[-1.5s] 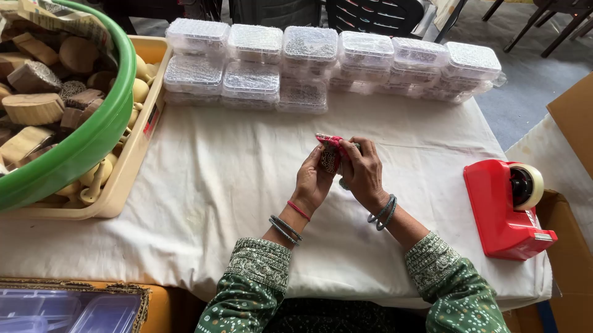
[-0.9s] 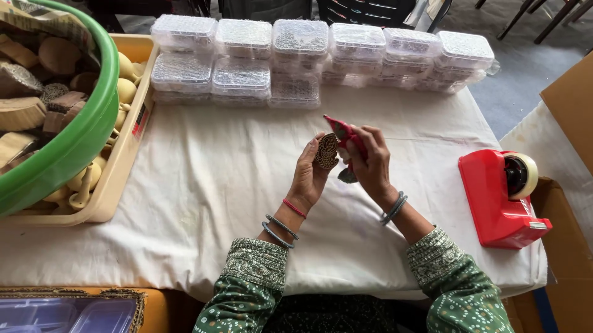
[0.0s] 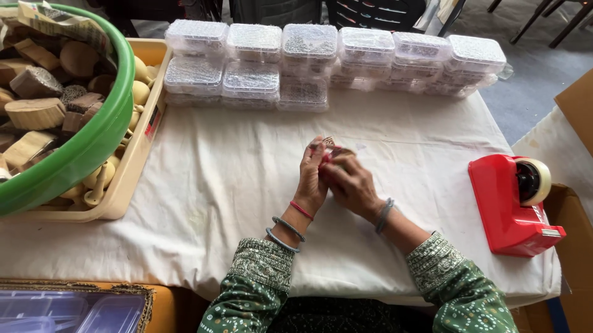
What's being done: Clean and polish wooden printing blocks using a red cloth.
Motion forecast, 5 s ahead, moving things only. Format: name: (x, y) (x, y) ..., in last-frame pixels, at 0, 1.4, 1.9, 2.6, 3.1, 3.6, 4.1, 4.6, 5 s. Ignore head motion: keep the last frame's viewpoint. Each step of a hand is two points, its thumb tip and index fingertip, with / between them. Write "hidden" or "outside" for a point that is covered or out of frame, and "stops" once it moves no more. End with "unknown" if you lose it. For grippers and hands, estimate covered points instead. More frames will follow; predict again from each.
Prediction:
carved wooden printing block: (327, 148) (324, 156) (315, 154) (328, 160) (331, 160) (332, 158) (338, 155) (333, 154) (330, 162)
red cloth: (332, 168) (340, 170) (336, 172) (339, 157) (352, 164) (343, 153) (350, 146) (355, 159) (336, 153)
left hand: (318, 145)/(322, 136) (311, 141)/(334, 147) (312, 143)/(316, 148) (337, 164)/(329, 153) (339, 163)/(332, 153) (338, 162)/(328, 155) (342, 162)/(333, 148) (340, 158)/(324, 135) (343, 161)/(317, 124)
right hand: (329, 172)/(327, 160) (339, 166)/(335, 155) (337, 170)/(331, 160) (342, 161)/(337, 152) (356, 150)/(349, 141) (347, 162)/(343, 149) (358, 152)/(351, 143) (364, 147)/(357, 136) (344, 162)/(338, 155)

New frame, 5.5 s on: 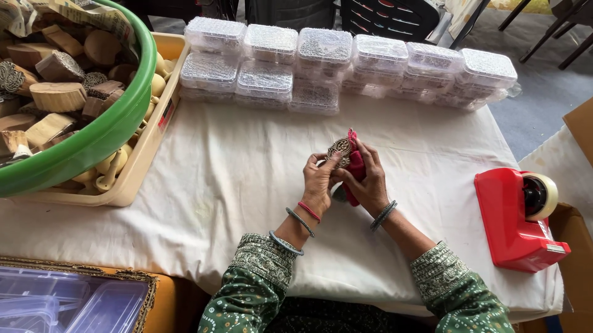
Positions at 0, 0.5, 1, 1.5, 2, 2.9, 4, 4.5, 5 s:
carved wooden printing block: (339, 154) (330, 151) (340, 151) (338, 157) (345, 164) (334, 159) (348, 150) (336, 156) (351, 157)
red cloth: (354, 167) (364, 171) (354, 167) (364, 164) (362, 157) (354, 183) (365, 174) (353, 173) (366, 171)
left hand: (336, 153)/(330, 154) (335, 152)/(330, 141) (331, 147)/(337, 141) (324, 145)/(341, 139) (333, 149)/(350, 144) (323, 145)/(338, 149) (345, 161)/(335, 150) (332, 152)/(328, 144) (350, 162)/(349, 146)
right hand: (341, 169)/(355, 140) (350, 166)/(360, 162) (347, 168)/(349, 151) (358, 158)/(365, 149) (357, 164)/(358, 151) (350, 166)/(348, 158) (359, 159)/(366, 155) (337, 175)/(355, 155) (366, 155)/(370, 149)

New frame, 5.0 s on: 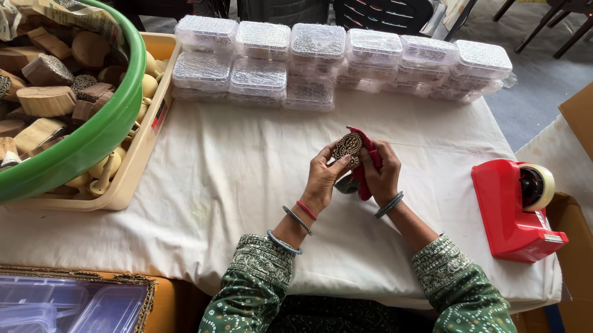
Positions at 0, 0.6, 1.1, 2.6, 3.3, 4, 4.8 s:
carved wooden printing block: (347, 151) (329, 141) (345, 157) (342, 154) (332, 151) (354, 159) (340, 154)
red cloth: (363, 165) (361, 166) (360, 172) (354, 172) (361, 170) (374, 175) (348, 164)
left hand: (347, 156)/(345, 140) (324, 145)/(324, 133) (348, 155)/(355, 155) (353, 168)/(342, 140) (328, 144)/(338, 135) (356, 167)/(356, 148) (340, 163)/(333, 155)
right hand: (363, 149)/(366, 142) (365, 154)/(360, 142) (363, 148)/(359, 143) (346, 166)/(343, 155) (357, 158)/(352, 146) (367, 150)/(359, 150) (348, 163)/(345, 155)

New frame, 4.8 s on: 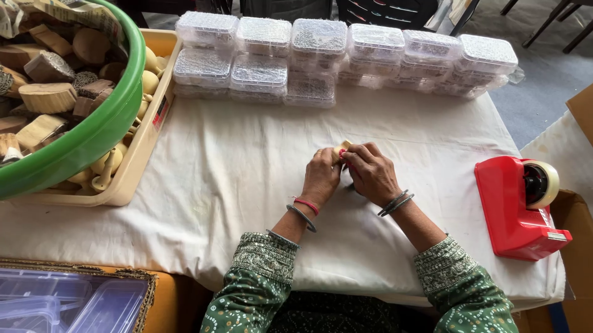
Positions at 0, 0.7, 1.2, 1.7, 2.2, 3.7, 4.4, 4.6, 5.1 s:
carved wooden printing block: (341, 152) (345, 150) (349, 153) (332, 136) (346, 149) (345, 150) (342, 151) (339, 151) (339, 147)
red cloth: (348, 162) (357, 170) (360, 165) (369, 165) (367, 164) (352, 173) (357, 178) (362, 175) (355, 168)
left hand: (341, 160)/(334, 153) (349, 165)/(343, 133) (353, 166)/(349, 134) (341, 148)/(332, 123) (346, 152)/(347, 140) (347, 154)/(339, 144) (339, 144)/(332, 127) (333, 143)/(334, 136) (330, 144)/(333, 136)
right hand: (349, 161)/(345, 153) (358, 158)/(354, 146) (363, 151)/(361, 142) (365, 146)/(361, 140) (372, 142)/(369, 134) (337, 169)/(362, 130) (342, 165)/(353, 145) (346, 169)/(350, 147) (346, 155)/(357, 135)

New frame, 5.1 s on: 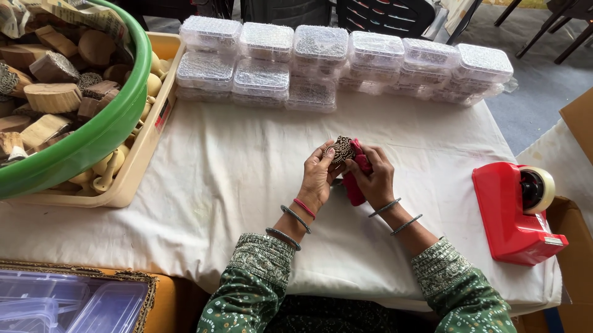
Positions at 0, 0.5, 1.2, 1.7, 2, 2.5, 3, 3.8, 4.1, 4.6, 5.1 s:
carved wooden printing block: (340, 152) (338, 147) (347, 154) (332, 143) (334, 146) (342, 141) (349, 144) (353, 156) (355, 158) (344, 154) (344, 158)
red cloth: (356, 173) (367, 166) (369, 168) (369, 170) (351, 173) (371, 160) (351, 165) (363, 166) (367, 170) (346, 174) (351, 173)
left hand: (331, 149)/(335, 141) (342, 159)/(335, 137) (353, 167)/(345, 143) (341, 152)/(327, 136) (343, 151)/(333, 143) (347, 152)/(336, 135) (347, 162)/(340, 139) (356, 169)/(352, 145) (356, 170)/(351, 147) (345, 169)/(341, 151) (348, 173)/(343, 157)
right hand: (347, 160)/(358, 140) (369, 155)/(371, 145) (367, 151)/(368, 141) (369, 155)/(366, 145) (350, 158)/(352, 144) (380, 144)/(377, 136) (346, 172)/(338, 160) (365, 158)/(362, 148) (365, 157)/(362, 148) (346, 168)/(343, 158) (350, 178)/(344, 169)

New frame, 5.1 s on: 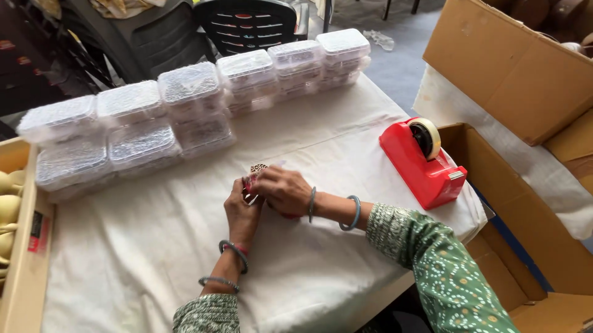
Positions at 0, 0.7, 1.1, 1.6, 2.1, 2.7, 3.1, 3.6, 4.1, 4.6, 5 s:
carved wooden printing block: (255, 179) (259, 178) (259, 178) (243, 181) (255, 182) (246, 178) (253, 178) (258, 186) (256, 180) (250, 196) (252, 188)
red cloth: (262, 191) (290, 171) (282, 188) (268, 188) (275, 191) (270, 191) (273, 188) (276, 191) (280, 188) (268, 201) (280, 198)
left hand: (264, 190)/(253, 178) (266, 188)/(255, 179) (246, 184)/(254, 173) (246, 185)/(239, 173) (255, 187)/(252, 176) (246, 184)/(240, 179) (253, 182)/(248, 174) (248, 182)/(265, 177) (250, 183)/(256, 173) (269, 200)/(232, 168) (268, 193)/(235, 169)
right hand: (264, 196)/(254, 192) (290, 151)/(285, 147) (270, 176)/(266, 155) (259, 204)/(253, 164) (264, 182)/(260, 160) (258, 200)/(254, 167) (261, 197)/(261, 170) (274, 179)/(263, 165) (274, 173)/(271, 162) (254, 202)/(249, 180) (262, 199)/(266, 188)

